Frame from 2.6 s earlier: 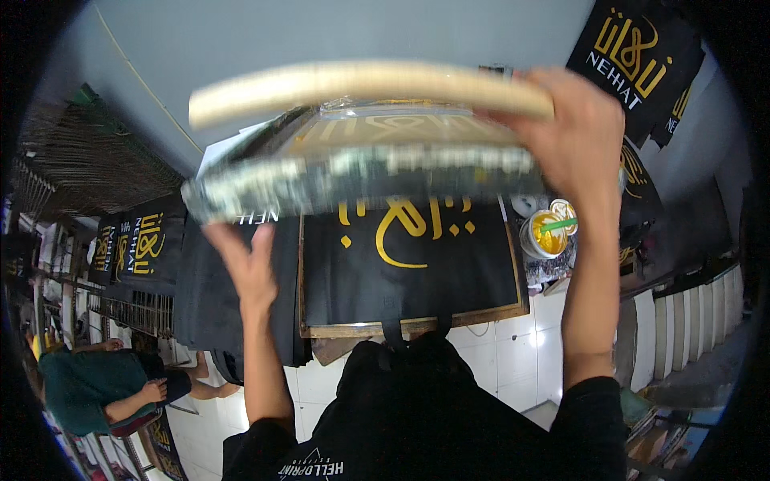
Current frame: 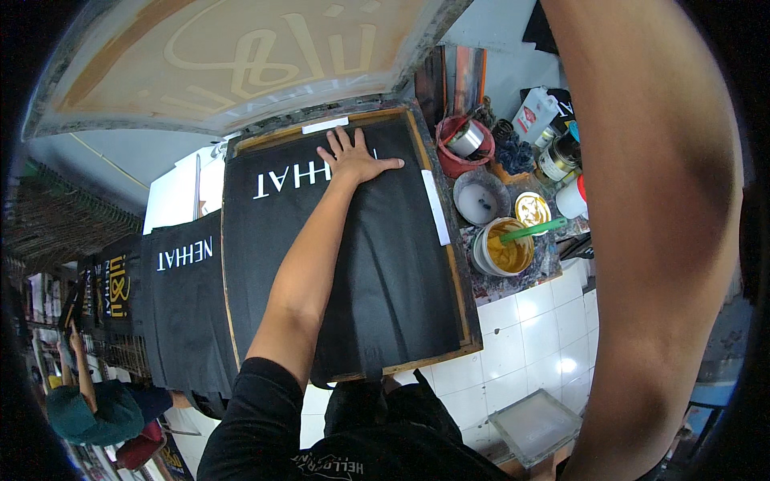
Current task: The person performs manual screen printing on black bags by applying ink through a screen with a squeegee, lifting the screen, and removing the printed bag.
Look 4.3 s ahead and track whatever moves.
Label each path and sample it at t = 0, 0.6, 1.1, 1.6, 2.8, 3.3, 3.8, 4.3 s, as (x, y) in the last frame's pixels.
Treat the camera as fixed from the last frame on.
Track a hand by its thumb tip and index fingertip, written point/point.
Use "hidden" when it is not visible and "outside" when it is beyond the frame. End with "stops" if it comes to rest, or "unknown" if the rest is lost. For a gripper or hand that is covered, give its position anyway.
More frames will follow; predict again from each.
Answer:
screen printing frame: hidden hidden (248, 93) (319, 235) (329, 236) (329, 236) (329, 236) (337, 238)
wooden squeegee: hidden hidden (110, 23) (323, 316) (304, 147) (311, 180) (323, 273) (343, 341)
black NEHHAT tote bag: (343, 247) (342, 247) (336, 265) hidden hidden hidden hidden hidden
left hand: (402, 168)/(355, 129) (401, 164)/(353, 126) (215, 170)/(243, 141) (301, 372)/(313, 371) (282, 340)/(294, 330) (254, 203)/(246, 193) (257, 291)/(247, 278) (278, 369)/(224, 327)

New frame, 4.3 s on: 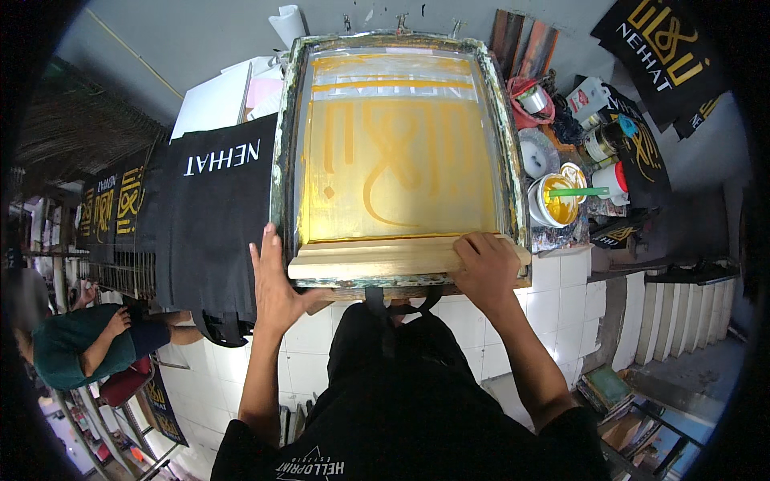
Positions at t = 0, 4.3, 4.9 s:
screen printing frame: (403, 159) outside (393, 149)
wooden squeegee: (409, 257) hidden (409, 221)
left hand: (327, 285)/(279, 230) (482, 43)/(444, 31) (371, 286)/(381, 289)

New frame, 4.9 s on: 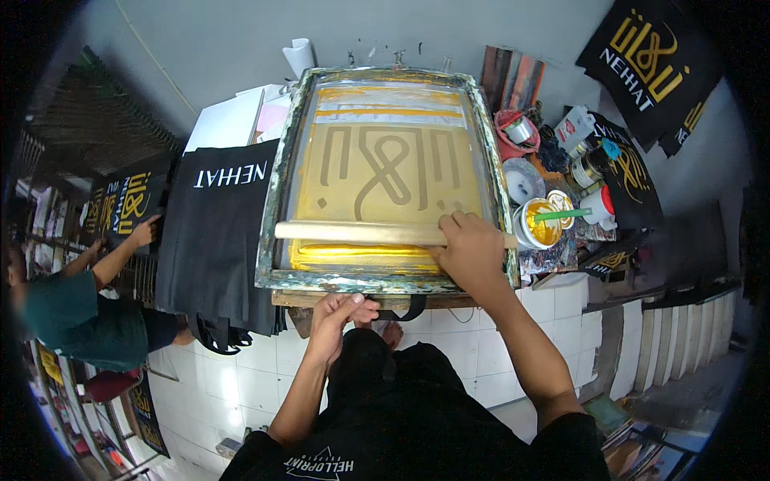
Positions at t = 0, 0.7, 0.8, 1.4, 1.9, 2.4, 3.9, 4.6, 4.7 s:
screen printing frame: (387, 176) (387, 181) (389, 184) (390, 185) (390, 185) (390, 185) (388, 16) (406, 18) (405, 17)
wooden squeegee: (395, 234) (389, 164) (389, 130) (388, 98) (392, 143) (392, 247) hidden hidden hidden
black NEHHAT tote bag: hidden hidden hidden hidden hidden hidden (256, 201) (103, 236) (103, 236)
left hand: (358, 295)/(369, 300) (358, 310)/(368, 307) (356, 309)/(369, 304) (337, 118)/(331, 90) (332, 149)/(325, 137) (316, 252)/(313, 235) (174, 236)/(172, 238) (260, 224)/(258, 226) (250, 221)/(251, 227)
right hand: (425, 242)/(446, 229) (414, 176)/(433, 159) (406, 144)/(428, 123) (404, 118)/(432, 106) (407, 158)/(436, 143) (426, 259)/(442, 241) outside stops

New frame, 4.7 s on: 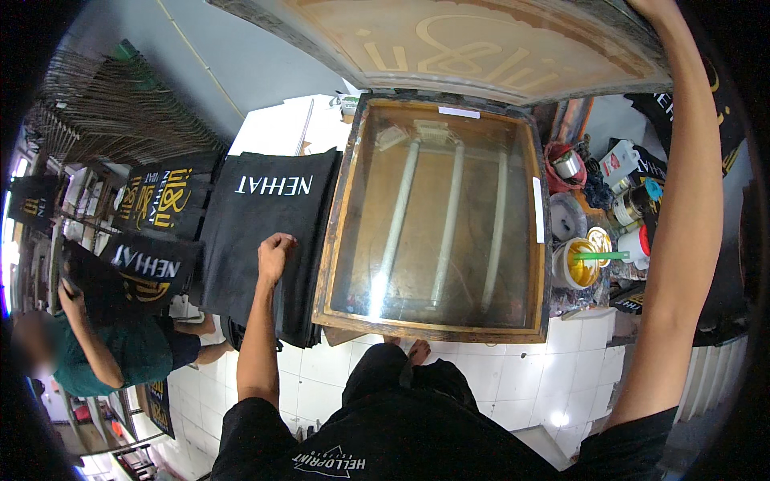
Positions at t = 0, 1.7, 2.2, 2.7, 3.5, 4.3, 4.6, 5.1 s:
screen printing frame: (463, 42) hidden hidden hidden (436, 202) (436, 210) stops
wooden squeegee: hidden hidden hidden hidden (441, 259) (440, 130) (439, 130) (445, 114)
black NEHHAT tote bag: (265, 238) (439, 227) (449, 223) (463, 218) hidden hidden hidden hidden
left hand: (294, 235)/(294, 239) (515, 175)/(485, 127) unknown

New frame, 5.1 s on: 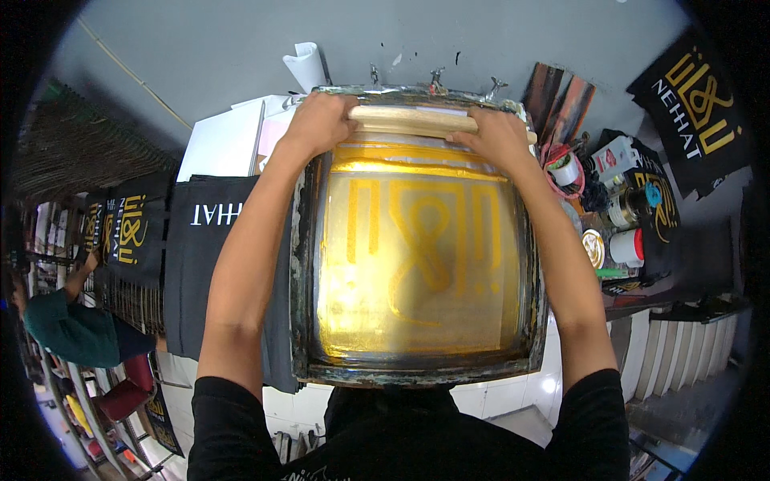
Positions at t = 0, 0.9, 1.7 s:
wooden squeegee: (427, 120) (426, 259) (427, 368)
left hand: (357, 128)/(353, 109) (348, 269)/(340, 253) (336, 380)/(264, 371)
right hand: (450, 139)/(473, 123) (451, 270)/(484, 252) (485, 367)/(489, 356)

